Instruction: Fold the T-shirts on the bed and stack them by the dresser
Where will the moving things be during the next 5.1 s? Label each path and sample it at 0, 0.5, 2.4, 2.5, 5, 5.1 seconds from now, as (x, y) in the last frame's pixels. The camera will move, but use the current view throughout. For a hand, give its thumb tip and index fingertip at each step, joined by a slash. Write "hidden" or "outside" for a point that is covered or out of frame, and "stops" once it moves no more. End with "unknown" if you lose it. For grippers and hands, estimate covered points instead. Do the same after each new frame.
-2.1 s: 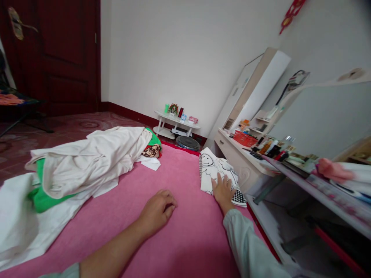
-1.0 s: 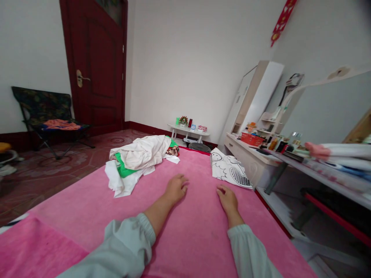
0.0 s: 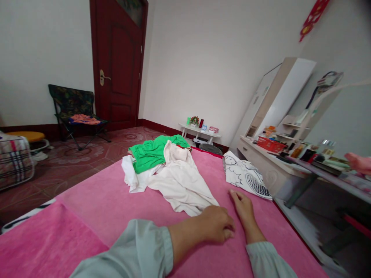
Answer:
cream-white T-shirt: (181, 181) (180, 179) hidden (206, 188) (207, 179) (205, 191)
left hand: (232, 234)/(237, 234) (227, 239)/(230, 235) unknown
right hand: (231, 192)/(229, 191) (197, 193)/(197, 188) unknown

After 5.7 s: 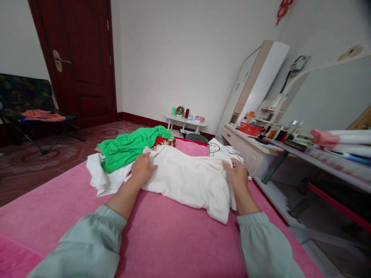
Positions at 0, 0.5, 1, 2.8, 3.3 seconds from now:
cream-white T-shirt: (188, 181) (178, 182) (182, 187) (194, 179) (192, 171)
left hand: (156, 165)/(150, 153) (156, 166)/(152, 154) (158, 161)/(159, 153) (166, 130)/(164, 125) (165, 194)/(172, 186)
right hand: (224, 163)/(227, 164) (174, 201)/(174, 198) (203, 227)/(191, 207) unknown

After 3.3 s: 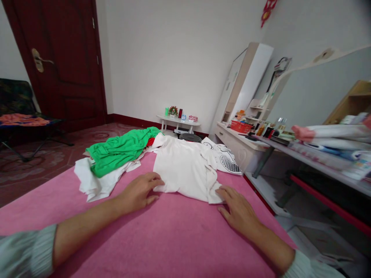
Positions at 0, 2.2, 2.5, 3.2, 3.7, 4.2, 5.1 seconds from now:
cream-white T-shirt: (185, 170) (177, 206) (179, 205) (179, 205) (182, 201) (186, 198) (185, 201)
left hand: (157, 194)/(165, 186) (97, 218)/(105, 219) (150, 192)/(152, 187) (186, 171)/(183, 164) stops

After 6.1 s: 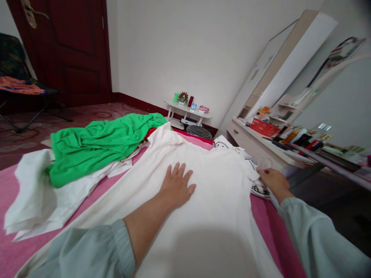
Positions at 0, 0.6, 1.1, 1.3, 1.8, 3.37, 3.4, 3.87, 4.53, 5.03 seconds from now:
cream-white T-shirt: (188, 212) (188, 215) (188, 214) (188, 214) (188, 219) (177, 196) (177, 196) (184, 200) (171, 228) (183, 236)
right hand: (257, 169)/(261, 176) (243, 180)/(246, 180) (271, 170)/(271, 170) (264, 168)/(266, 162) (231, 162)/(232, 156) (201, 164)/(196, 166) (201, 164)/(196, 166) (202, 162)/(198, 164) (184, 167)/(186, 160) (204, 155)/(204, 150)

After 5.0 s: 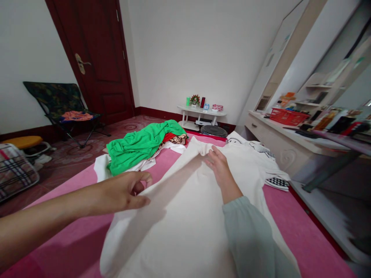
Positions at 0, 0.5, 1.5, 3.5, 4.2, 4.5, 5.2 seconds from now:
cream-white T-shirt: (194, 208) (214, 202) (212, 192) (215, 191) (216, 191) (214, 190) (209, 190)
left hand: (152, 204)/(147, 196) (175, 267)/outside (199, 171)/(198, 163) (200, 172)/(205, 169) (198, 173)/(205, 172) (197, 172)/(202, 171) (196, 171)/(205, 165)
right hand: (210, 150)/(212, 146) (214, 155)/(215, 154) (206, 151)/(207, 149) (232, 157)/(233, 159) (222, 156)/(226, 153) (218, 153)/(219, 147) (217, 174)/(212, 173)

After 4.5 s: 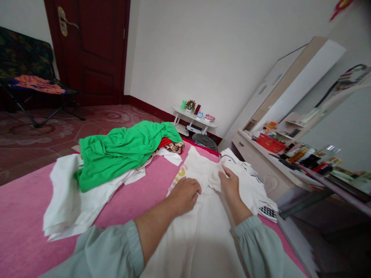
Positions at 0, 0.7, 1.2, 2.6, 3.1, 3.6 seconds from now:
cream-white T-shirt: (210, 216) (205, 217) (207, 216) (209, 221) (209, 224) (210, 231)
left hand: (195, 194)/(200, 193) (193, 192)/(204, 185) (193, 193)/(202, 187) (194, 191)/(202, 187) (194, 191)/(202, 187) (194, 188)/(199, 178)
right hand: (218, 172)/(218, 165) (216, 198)/(210, 196) (207, 171)/(208, 163) (275, 194)/(274, 201) unknown

